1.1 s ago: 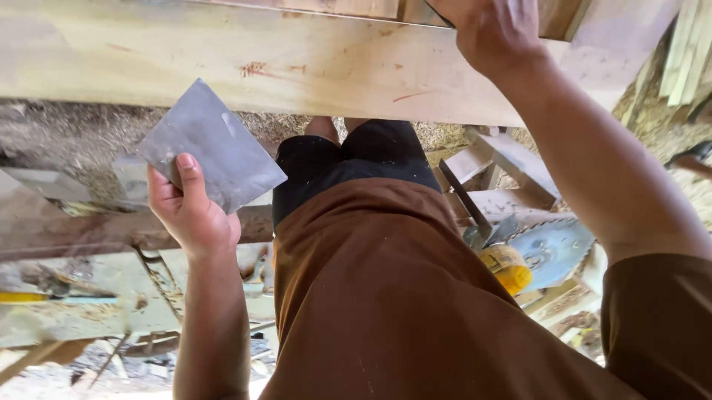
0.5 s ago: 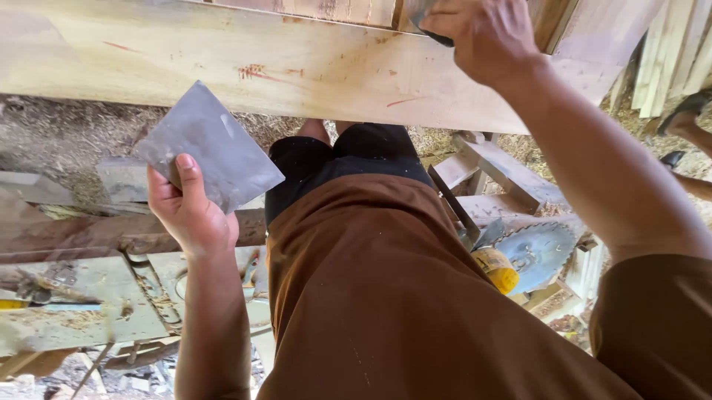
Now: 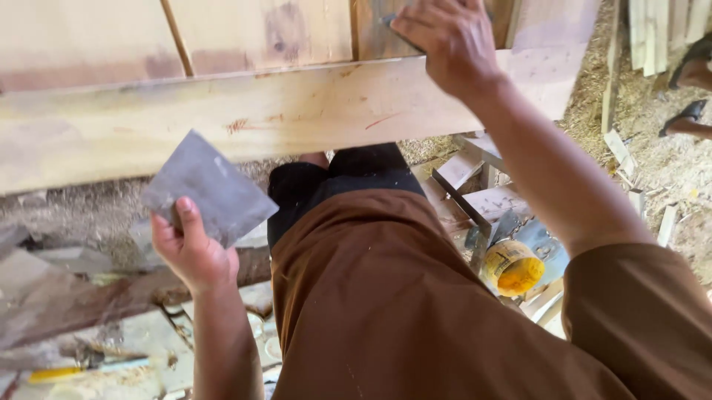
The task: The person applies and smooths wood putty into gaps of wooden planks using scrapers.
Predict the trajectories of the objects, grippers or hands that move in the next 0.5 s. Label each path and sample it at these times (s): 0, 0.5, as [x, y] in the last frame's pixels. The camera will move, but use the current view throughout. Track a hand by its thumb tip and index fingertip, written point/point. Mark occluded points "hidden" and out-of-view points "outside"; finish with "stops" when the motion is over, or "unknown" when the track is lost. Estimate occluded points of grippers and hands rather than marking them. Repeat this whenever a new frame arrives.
wide square metal scraper: [209, 191] [302, 168]
small metal putty scraper: [405, 32] [487, 112]
left hand: [186, 202]/[182, 193] [278, 163]/[278, 162]
right hand: [427, 27]/[400, 25] [503, 116]/[485, 91]

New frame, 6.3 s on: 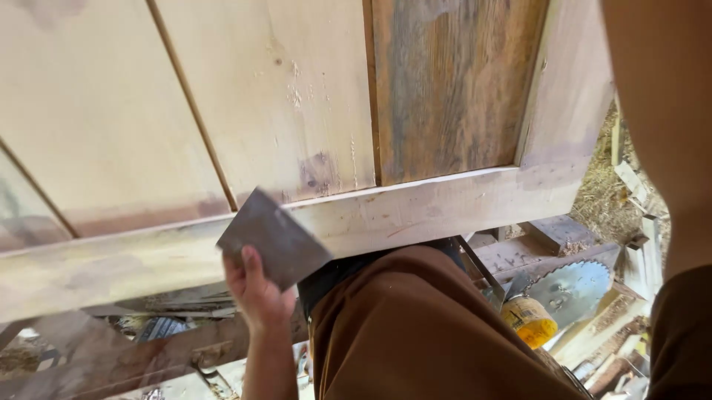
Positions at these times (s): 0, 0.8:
wide square metal scraper: [274, 239] [484, 247]
left hand: [250, 251]/[242, 233] [466, 267]/[453, 245]

